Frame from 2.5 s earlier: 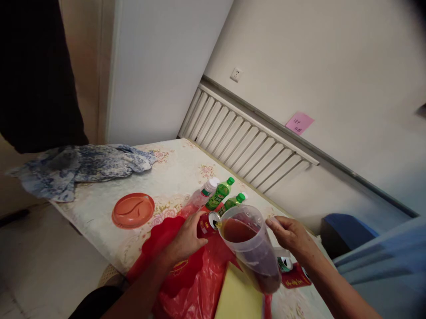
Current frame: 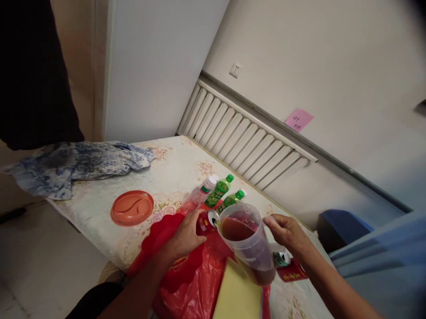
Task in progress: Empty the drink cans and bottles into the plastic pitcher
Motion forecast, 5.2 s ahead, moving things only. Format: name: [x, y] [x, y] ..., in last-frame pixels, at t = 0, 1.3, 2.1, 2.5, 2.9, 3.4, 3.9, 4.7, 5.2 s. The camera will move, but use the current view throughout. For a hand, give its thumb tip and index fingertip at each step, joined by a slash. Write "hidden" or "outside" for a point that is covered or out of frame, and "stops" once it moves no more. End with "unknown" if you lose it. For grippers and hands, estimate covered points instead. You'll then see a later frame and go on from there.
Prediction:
clear plastic pitcher: [248, 243] [235, 230] [237, 233] stops
right hand: [262, 218]/[277, 232] [266, 228]/[265, 242] [270, 232]/[267, 249] [269, 233]/[267, 249] stops

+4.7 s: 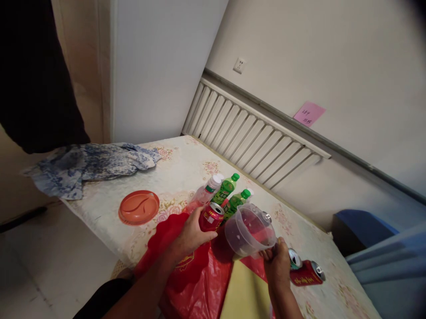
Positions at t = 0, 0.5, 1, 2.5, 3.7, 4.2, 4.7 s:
red drink can: [211, 217] [211, 216] [210, 217] [210, 217] [211, 219] [212, 231] [234, 268]
left hand: [213, 233]/[210, 209] [212, 230]/[206, 209] [211, 230]/[206, 210] [211, 231]/[206, 210] [210, 233]/[208, 209] [214, 246]/[209, 217] [239, 289]/[228, 246]

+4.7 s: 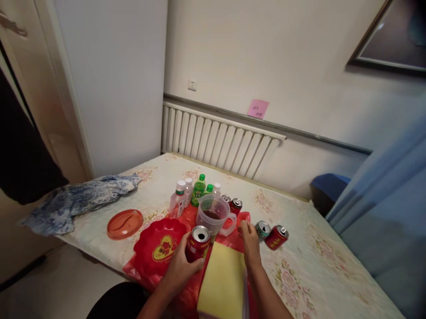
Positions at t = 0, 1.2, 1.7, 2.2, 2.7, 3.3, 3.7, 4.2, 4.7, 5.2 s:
red drink can: [197, 245] [281, 287] [305, 272] [300, 250] [296, 246] [294, 245] stops
left hand: [200, 257]/[193, 232] [255, 292]/[249, 264] [228, 267]/[227, 267] [227, 268]/[226, 265] stops
right hand: [243, 222]/[241, 222] [280, 294]/[278, 271] [302, 272]/[306, 263] [297, 249]/[301, 244] [293, 248]/[298, 242] [290, 252]/[297, 245] [289, 251]/[296, 243] stops

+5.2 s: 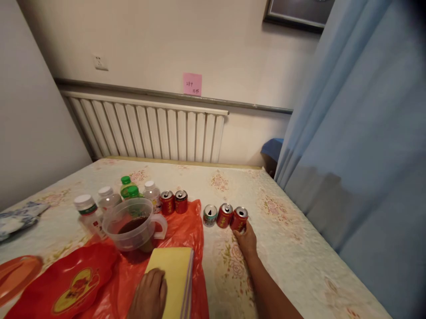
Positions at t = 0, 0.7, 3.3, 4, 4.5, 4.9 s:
red drink can with black top band: [181, 202] [181, 202] [183, 209] [185, 275] [174, 312] outside
left hand: [163, 281]/[165, 275] [162, 281]/[166, 277] [158, 285]/[165, 279] [169, 305]/[165, 268] outside/[171, 289] outside/[167, 296]
right hand: [236, 230]/[240, 219] [238, 235]/[244, 223] [179, 209]/[185, 194] [184, 291]/[190, 247] outside/[167, 288] outside/[159, 304]

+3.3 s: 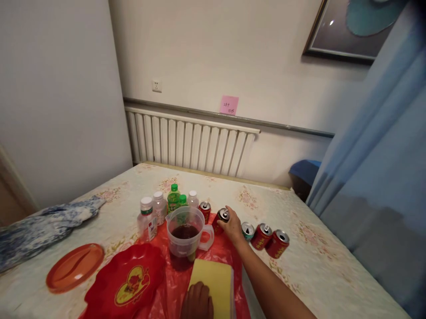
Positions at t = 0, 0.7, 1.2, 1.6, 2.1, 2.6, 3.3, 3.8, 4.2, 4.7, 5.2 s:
red drink can with black top band: [221, 221] [245, 296] outside outside outside outside outside outside outside outside outside
left hand: [203, 296]/[208, 290] outside/[214, 279] outside/[235, 302] outside/[237, 309] outside/[240, 313] outside outside outside outside outside outside
right hand: [220, 220]/[225, 206] [252, 308]/[251, 263] outside/[243, 300] outside/[246, 314] outside outside outside/[254, 311] outside/[256, 304] outside/[253, 305] outside/[252, 311] outside/[250, 313]

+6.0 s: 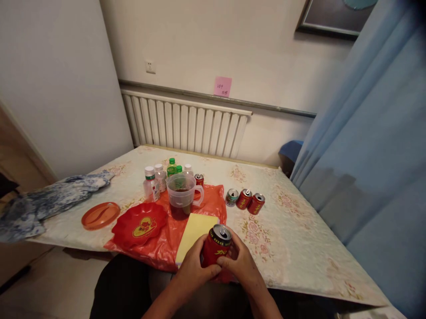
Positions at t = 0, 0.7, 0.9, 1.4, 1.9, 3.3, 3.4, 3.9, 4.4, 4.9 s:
left hand: [219, 267]/[214, 235] [215, 262]/[212, 234] [216, 261]/[211, 235] [214, 262]/[210, 236] [213, 261]/[208, 236] [217, 259]/[207, 238] [218, 260]/[206, 239] [213, 260]/[205, 241] stops
right hand: [217, 260]/[220, 227] [219, 260]/[221, 229] [217, 261]/[220, 231] [216, 262]/[218, 233] [215, 264]/[218, 234] [214, 266]/[216, 241] [214, 267]/[216, 241] [213, 273]/[215, 241] [214, 271]/[215, 243] [215, 265]/[214, 238]

